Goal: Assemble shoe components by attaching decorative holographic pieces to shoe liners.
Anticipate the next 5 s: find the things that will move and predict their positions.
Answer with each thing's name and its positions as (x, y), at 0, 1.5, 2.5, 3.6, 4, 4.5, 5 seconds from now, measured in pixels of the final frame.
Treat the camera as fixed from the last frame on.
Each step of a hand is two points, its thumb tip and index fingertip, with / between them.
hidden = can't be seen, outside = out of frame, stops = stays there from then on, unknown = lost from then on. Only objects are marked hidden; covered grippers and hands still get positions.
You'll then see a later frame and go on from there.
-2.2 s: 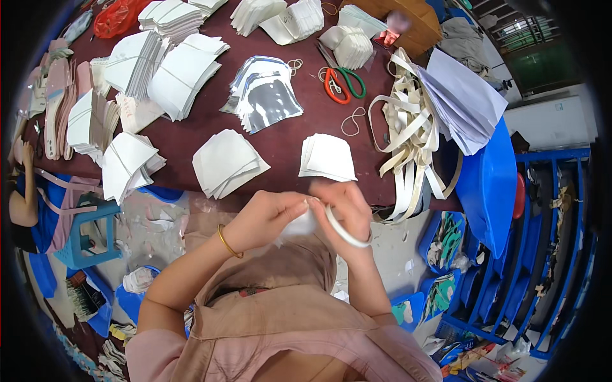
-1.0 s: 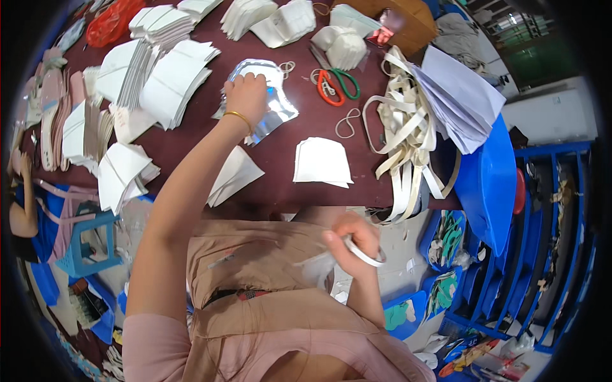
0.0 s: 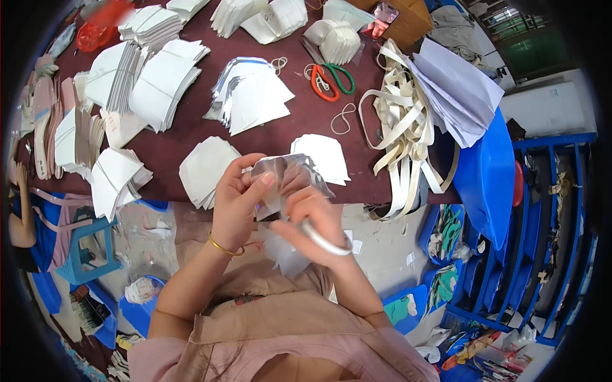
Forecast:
bunch of translucent backing films: (285, 252) (318, 254) (396, 216) (327, 224) (308, 232) (277, 245) (296, 232)
narrow white strip: (325, 244) (362, 232) (462, 198) (345, 198) (328, 247) (325, 247) (350, 217)
white shoe piece: (323, 156) (323, 156) (323, 156) (317, 153) (307, 159) stops
holographic piece with white back: (287, 181) (318, 199) (283, 197) (217, 176) stops
white shoe piece: (260, 103) (260, 103) (260, 103) (260, 103) (268, 98) (303, 117) (301, 203)
left hand: (273, 177)/(273, 157) (315, 197)/(324, 196) (272, 186)/(276, 182) (301, 167)/(305, 165) (257, 103)/(255, 91) (290, 122)/(288, 113) (300, 202)/(303, 191)
right hand: (280, 218)/(299, 217) (320, 217)/(324, 210) (449, 187)/(433, 185) (313, 192)/(318, 187) (288, 247)/(300, 242) (289, 227)/(291, 215) (314, 194)/(314, 181)

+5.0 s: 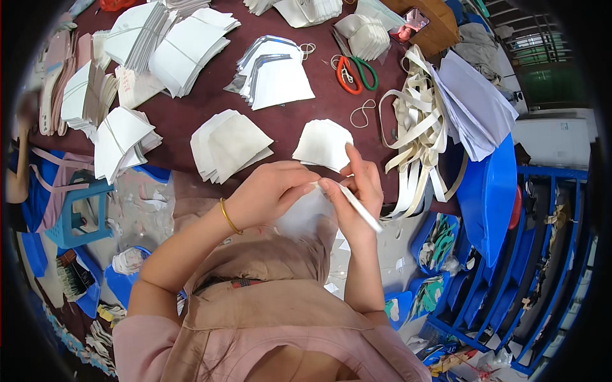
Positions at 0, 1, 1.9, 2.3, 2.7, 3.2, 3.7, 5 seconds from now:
bunch of translucent backing films: (304, 218) (295, 246) (291, 238) (305, 254) (303, 257) (300, 225) (317, 259) hidden
narrow white strip: (361, 209) (346, 244) (337, 231) (358, 252) (343, 252) (364, 200) (370, 238) (327, 256)
white shoe piece: (314, 189) (326, 144) (326, 144) hidden hidden hidden hidden hidden
white shoe piece: (283, 83) (288, 83) (287, 205) (328, 144) stops
white-backed shiny shoe piece: hidden hidden (287, 82) (287, 82) (296, 87) (318, 183) (279, 148) (302, 181)
left hand: (313, 188)/(316, 178) (280, 81)/(280, 67) (299, 171)/(304, 174) (275, 85)/(273, 68) (290, 82)/(294, 68) (315, 179)/(318, 173) (264, 126)/(271, 124) (285, 162)/(285, 156)
right hand: (328, 181)/(330, 168) (311, 216)/(322, 218) (312, 190)/(311, 185) (317, 229)/(331, 230) (307, 225)/(318, 225) (329, 171)/(334, 156) (325, 232)/(341, 219) (293, 227)/(307, 230)

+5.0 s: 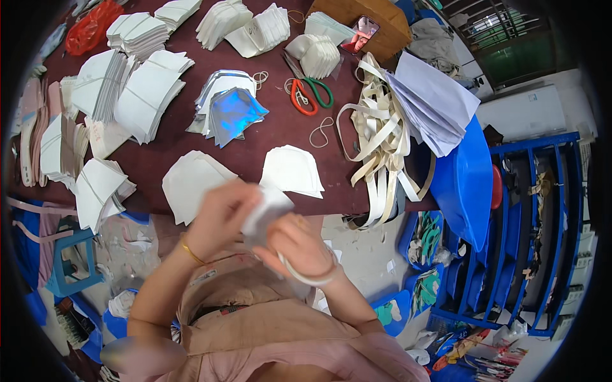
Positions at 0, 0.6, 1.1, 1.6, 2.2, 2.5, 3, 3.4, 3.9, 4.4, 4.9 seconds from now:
bunch of translucent backing films: hidden (288, 283) (291, 283) (292, 273) (290, 262) (280, 258) (277, 254) (326, 156) (293, 228) (267, 261) (256, 250)
narrow white strip: (304, 277) (315, 254) (317, 249) (326, 239) (319, 216) (319, 231) (330, 231) (362, 209) (338, 233) (296, 247) (324, 215)
white-backed shiny shoe piece: (267, 212) (274, 234) (271, 238) (290, 227) (259, 228) (254, 228) (251, 200) (187, 185) (192, 187) stops
holographic piece with white back: (236, 114) (236, 114) (236, 114) (236, 114) (236, 114) (236, 114) (236, 114) (236, 114) (242, 105) (262, 192) (274, 215)
left hand: (250, 195)/(249, 189) (274, 245)/(266, 234) (273, 246)/(272, 239) (274, 249)/(281, 227) (268, 233)/(276, 215) (268, 231)/(274, 213) (217, 189)/(220, 183) (213, 189)/(208, 179) (230, 99)/(237, 88) (265, 206)/(273, 192) (275, 205)/(277, 194)
right hand: (268, 254)/(280, 256) (267, 260)/(279, 250) (273, 260)/(278, 252) (284, 235)/(287, 228) (283, 221)/(280, 215) (279, 220)/(279, 216) (299, 226)/(300, 209) (330, 188)/(332, 177) (307, 203)/(320, 203) (258, 224)/(270, 216) (290, 188)/(288, 171)

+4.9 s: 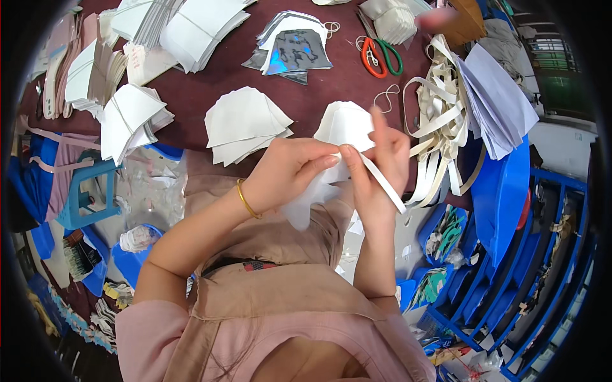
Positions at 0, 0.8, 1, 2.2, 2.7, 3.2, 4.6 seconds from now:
bunch of translucent backing films: (302, 206) (347, 233) (370, 198) (371, 269) (324, 192) (322, 200) (383, 213)
narrow white strip: (384, 184) (404, 189) (412, 165) (421, 264) (385, 199) (392, 163) (456, 199)
white shoe piece: (346, 124) (346, 124) (346, 124) (346, 124) (346, 124) (346, 124) (358, 142)
holographic piece with white back: (330, 172) (321, 140) (282, 110) (259, 128) (259, 128) (259, 128) hidden
holographic piece with white back: (298, 52) (298, 52) (298, 52) (305, 51) (349, 71) (361, 120) (240, 127)
white shoe piece: hidden hidden hidden hidden (312, 104) (313, 70) (313, 70)
left hand: (333, 161)/(336, 150) (296, 111)/(300, 109) (274, 98)/(280, 96) (303, 44)/(301, 30) (327, 60)/(323, 51) (348, 132)/(362, 113) (351, 144)/(344, 129)
right hand: (354, 147)/(357, 127) (358, 166)/(381, 168) (370, 146)/(384, 143) (386, 252)/(398, 249) (342, 163)/(359, 170) (350, 130)/(362, 135) (428, 179)/(424, 184)

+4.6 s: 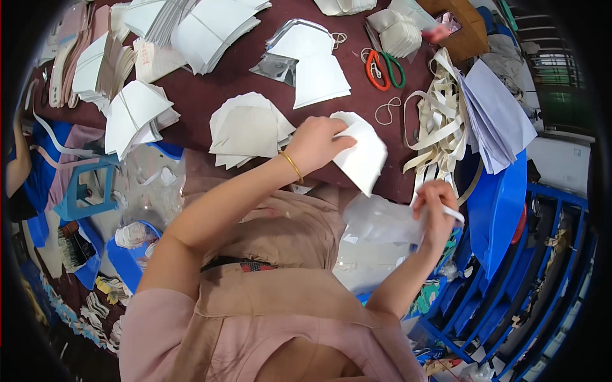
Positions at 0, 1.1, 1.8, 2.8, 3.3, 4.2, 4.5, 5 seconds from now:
bunch of translucent backing films: (381, 223) (325, 210) (320, 228) (325, 209) (336, 235) (327, 203) (327, 214) (316, 231)
narrow white strip: (452, 213) (382, 208) (381, 232) (391, 194) (397, 244) (397, 196) (398, 206) (382, 223)
white shoe piece: (361, 153) (341, 174) (262, 119) stops
white shoe piece: (320, 80) (320, 80) (328, 93) (346, 172) (363, 125) stops
white shoe piece: (302, 42) (302, 42) (302, 42) (302, 42) (302, 42) (360, 149) (358, 183) (369, 172)
left hand: (354, 154)/(348, 140) (349, 153)/(343, 159) (327, 69)/(329, 60) (346, 162)/(350, 155) (308, 58)/(308, 47) (363, 150)/(360, 146) (361, 170)/(354, 167) (353, 142)/(344, 129)
right hand: (426, 192)/(421, 197) (362, 166)/(365, 158) (345, 202)/(356, 205) (361, 157)/(376, 139) (352, 228)/(369, 231) (364, 163)/(375, 142) (372, 168)/(380, 160) (347, 189)/(363, 184)

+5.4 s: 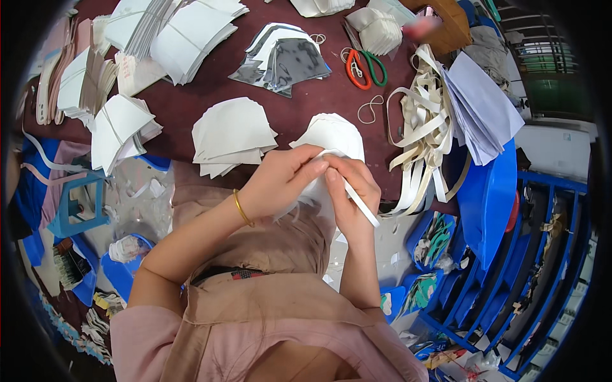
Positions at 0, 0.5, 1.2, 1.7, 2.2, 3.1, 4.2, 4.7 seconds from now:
bunch of translucent backing films: (311, 201) (291, 225) (285, 236) (279, 238) (283, 237) (312, 218) (314, 226) (314, 227)
narrow white strip: (361, 203) (370, 259) (362, 212) (354, 212) (359, 211) (378, 216) (379, 218) (380, 213)
white shoe piece: (325, 160) (276, 113) (319, 195) (312, 194) (314, 187) (335, 166) (334, 156) (331, 153)
left hand: (317, 162)/(319, 161) (255, 95)/(266, 97) (323, 190)/(321, 187) (319, 195)/(318, 194) (319, 193)/(318, 189) (326, 180)/(335, 163) (320, 184)/(335, 166) (319, 183)/(334, 165)
right hand: (325, 175)/(329, 156) (324, 236)/(334, 237) (312, 205)/(330, 204) (308, 212)/(322, 208) (312, 207)/(323, 206) (337, 182)/(357, 190) (338, 176)/(366, 184) (336, 175)/(365, 182)

